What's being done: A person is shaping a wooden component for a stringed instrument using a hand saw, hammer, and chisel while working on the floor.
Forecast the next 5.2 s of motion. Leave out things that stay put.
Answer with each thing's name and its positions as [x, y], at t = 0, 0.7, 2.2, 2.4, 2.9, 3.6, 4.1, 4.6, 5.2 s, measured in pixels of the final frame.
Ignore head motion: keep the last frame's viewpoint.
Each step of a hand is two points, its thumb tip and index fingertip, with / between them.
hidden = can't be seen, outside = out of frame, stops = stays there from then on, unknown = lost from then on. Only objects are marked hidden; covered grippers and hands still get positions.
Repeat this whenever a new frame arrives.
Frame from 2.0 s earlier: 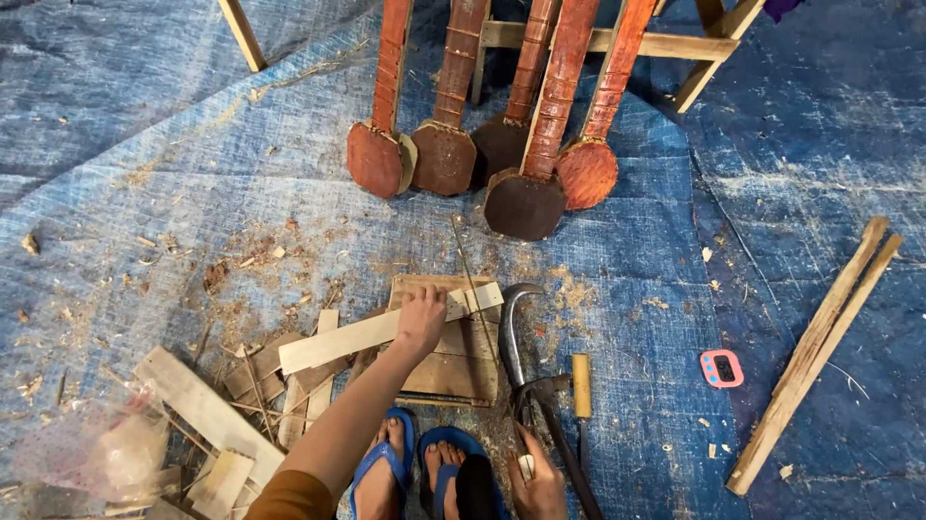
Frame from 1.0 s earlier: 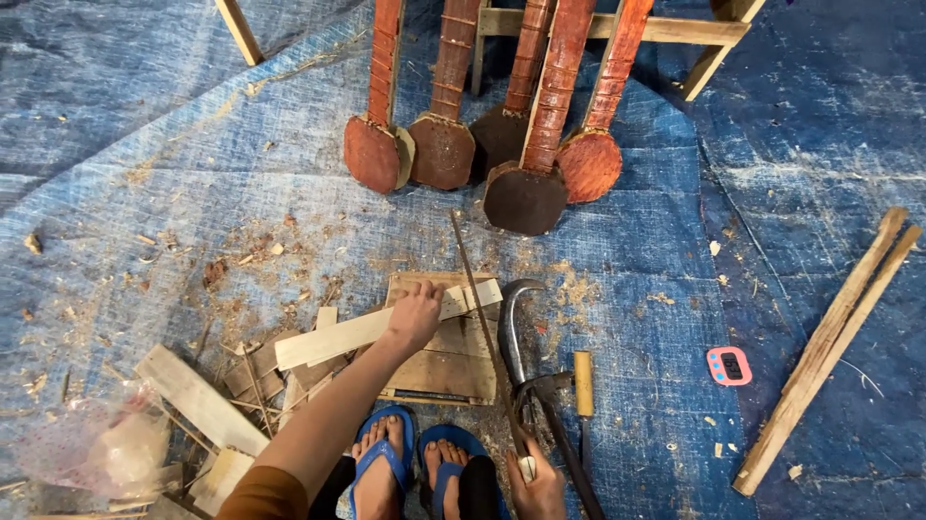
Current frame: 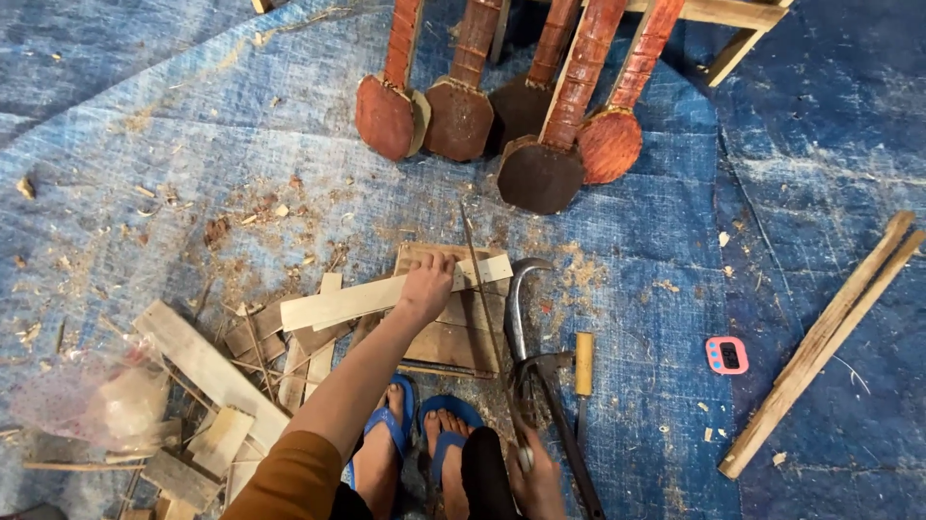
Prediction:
hand saw: [498, 361] [489, 324] [500, 365] [489, 318] [492, 340] [517, 353] [515, 352] stops
plain pale wooden strip: [391, 293] [393, 297] [392, 291] [394, 294] [393, 295] [372, 303] [326, 305] [373, 297] [384, 297]
pale wooden strip with fret marks: hidden hidden hidden hidden hidden [451, 283] [408, 292] [456, 285] hidden
left hand: [443, 279]/[443, 255] [443, 286]/[445, 256] [441, 280]/[445, 250] [442, 280]/[445, 251] [441, 283]/[445, 255] [444, 295]/[440, 252] [398, 288]/[397, 249] [434, 291]/[444, 258] [444, 292]/[448, 255]
right hand: [512, 453]/[517, 428] [496, 398]/[503, 376] [514, 465]/[523, 441] [498, 393]/[505, 369] [501, 421]/[502, 398] [525, 441]/[532, 421] [515, 447]/[526, 424] stops

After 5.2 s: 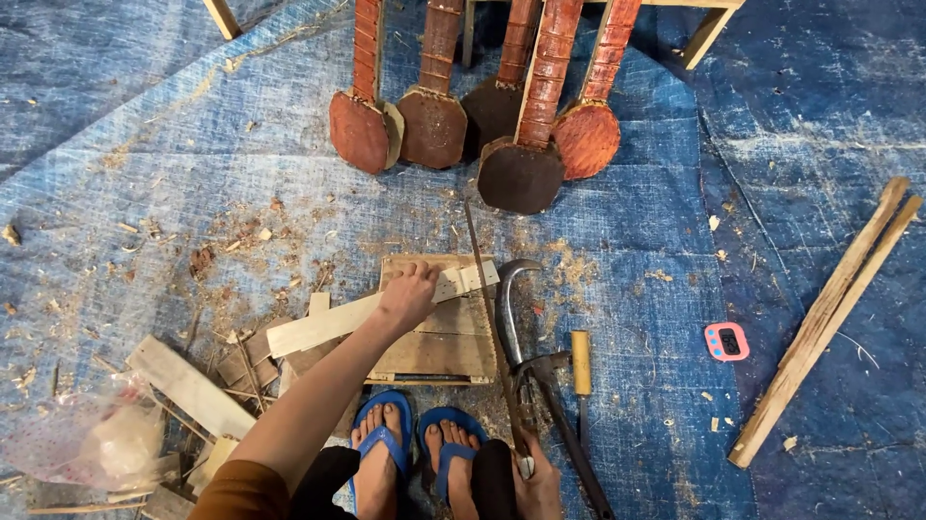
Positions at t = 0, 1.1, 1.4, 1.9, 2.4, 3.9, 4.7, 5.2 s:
hand saw: [501, 358] [488, 358] [480, 335] [491, 358] [500, 371] [490, 354] [506, 358] [504, 361]
plain pale wooden strip: [370, 312] [374, 306] [375, 305] [373, 301] [379, 297] [363, 297] stops
left hand: [430, 303]/[431, 264] [426, 291]/[428, 263] [425, 288]/[430, 260] [423, 285]/[425, 257] [426, 285]/[430, 256] [420, 280]/[427, 258] [409, 285]/[419, 253] [421, 285]/[424, 252]
right hand: [510, 459]/[518, 433] [507, 459]/[512, 430] [494, 418]/[505, 391] [516, 459]/[518, 427] [520, 471]/[524, 450] [512, 452]/[515, 434] [516, 456]/[527, 432] [512, 456]/[523, 433]

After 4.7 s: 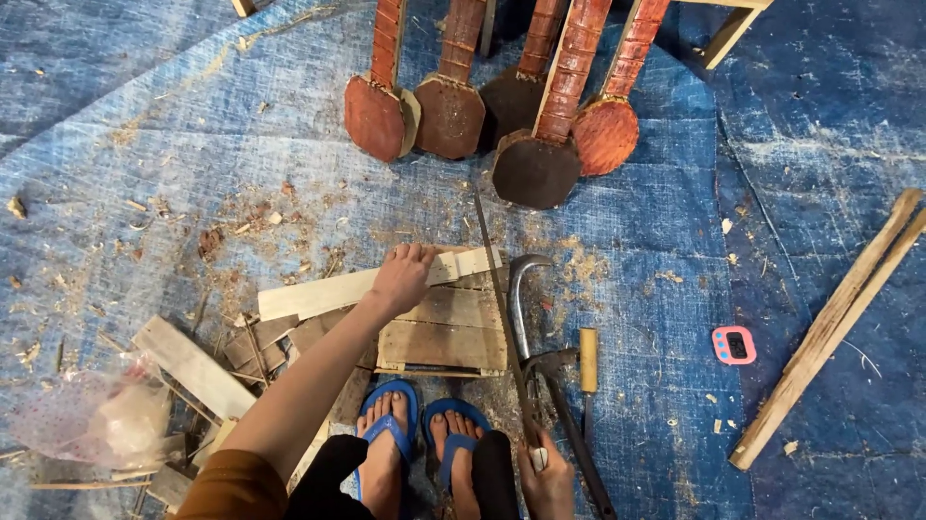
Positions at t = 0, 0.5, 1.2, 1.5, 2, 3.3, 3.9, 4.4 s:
hand saw: [514, 354] [512, 357] [513, 356] [510, 355] [491, 355] [483, 329] [480, 316] [491, 349]
plain pale wooden strip: [362, 286] [368, 287] [373, 286] [373, 286] [377, 286] [378, 287] [381, 285] [371, 288]
right hand: [522, 452]/[532, 429] [517, 452]/[529, 429] [519, 452]/[528, 429] [518, 452]/[527, 427] [508, 452]/[513, 423] [496, 420]/[504, 396] [488, 394]/[500, 370] [508, 450]/[513, 416]

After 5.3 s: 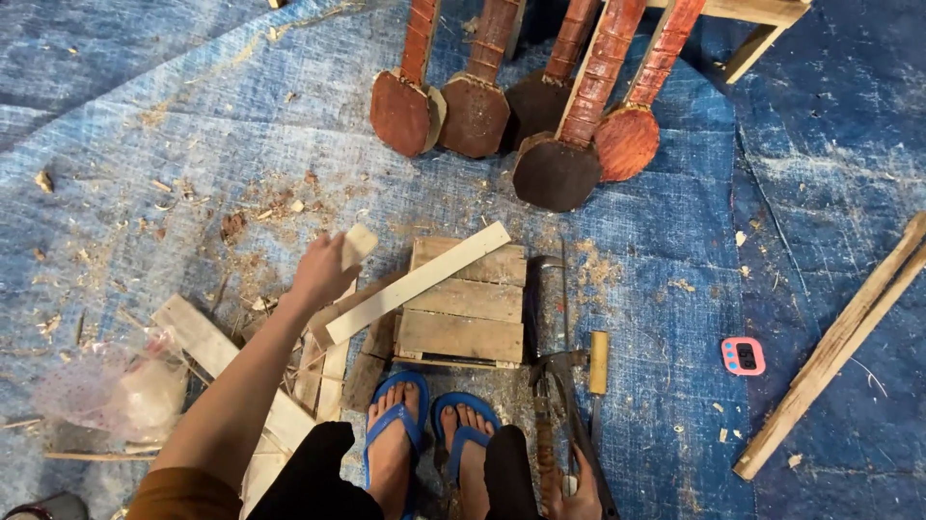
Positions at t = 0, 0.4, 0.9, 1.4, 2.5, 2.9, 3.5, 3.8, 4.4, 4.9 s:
hand saw: [569, 390] [590, 379] [604, 352] [606, 363] stops
plain pale wooden strip: [307, 292] [264, 359] stops
pale wooden strip with fret marks: [418, 282] [418, 282] [416, 269] [421, 293] [412, 317] [427, 273] [443, 260] [427, 212] [454, 263] [465, 292]
left hand: [357, 268]/[343, 233] [422, 283]/[408, 245] [402, 292]/[404, 261] [401, 328]/[406, 287] [384, 352]/[390, 304] [399, 302]/[406, 257] [392, 297]/[394, 254] [383, 278]/[379, 260] [411, 325]/[420, 314] [402, 346]/[396, 352]
right hand: [555, 472]/[576, 450] [570, 465]/[600, 439] [573, 427]/[613, 398] [562, 348]/[581, 318] [533, 318]/[528, 302] [534, 288]/[528, 270] [546, 241]/[541, 247] [545, 260]/[537, 249] [525, 287]/[516, 277] [545, 270]/[532, 258]

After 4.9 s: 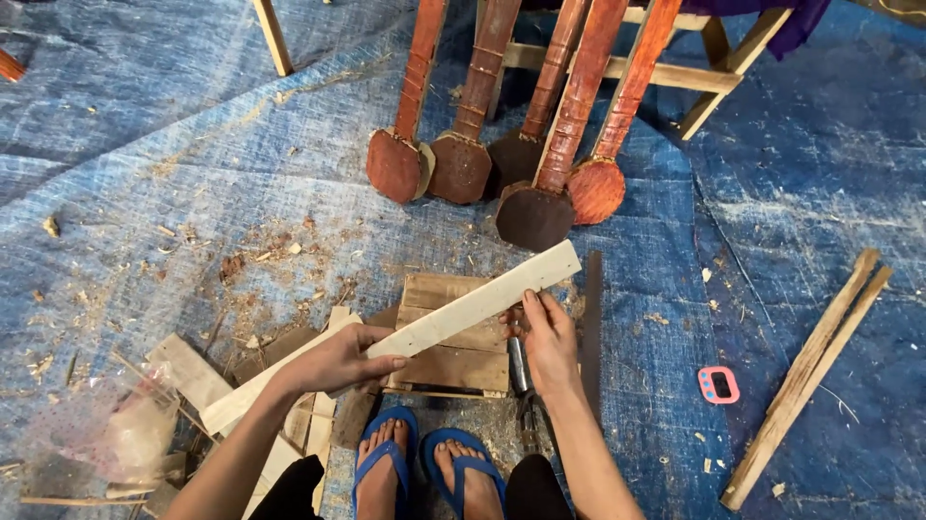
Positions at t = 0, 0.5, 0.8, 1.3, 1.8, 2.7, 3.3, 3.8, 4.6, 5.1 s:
pale wooden strip with fret marks: [456, 316] [411, 291] [391, 274] [379, 270] [365, 263] [345, 255] [345, 255] [356, 263] [366, 306] [367, 306]
curved billhook knife: [521, 386] [521, 386] hidden hidden hidden hidden hidden hidden [522, 383] [540, 392]
left hand: [399, 367]/[393, 373] [283, 314]/[295, 293] [256, 261]/[247, 225] [234, 244]/[241, 233] [288, 249]/[294, 243] [368, 276]/[372, 271] [365, 274]/[370, 270] [362, 275]/[364, 268] [350, 311]/[355, 313] [355, 311]/[360, 314]
right hand: [528, 296]/[516, 286] [518, 304]/[508, 289] [498, 305]/[495, 308] [493, 308]/[487, 308] [487, 313]/[476, 315] [480, 300]/[484, 288] [462, 321]/[476, 296] [465, 332]/[488, 285] [525, 483]/[544, 470] [547, 485]/[554, 472]

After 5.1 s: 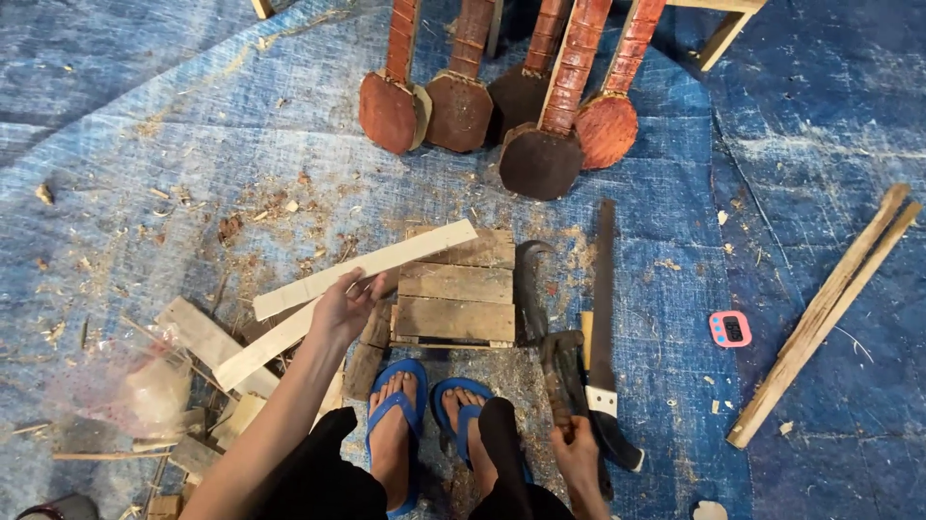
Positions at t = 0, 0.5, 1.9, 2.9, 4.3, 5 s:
pale wooden strip with fret marks: [368, 266] [378, 269] [421, 260] stops
curved billhook knife: [547, 347] [567, 348] [513, 319] stops
left hand: [355, 271]/[361, 274] [369, 273]/[377, 275] [451, 258]/[460, 233] [458, 255]/[463, 244] stops
right hand: [556, 435]/[563, 423] [554, 421]/[557, 422] [518, 387]/[524, 389] [525, 398]/[532, 398] [522, 402]/[539, 396] [515, 397]/[524, 398]

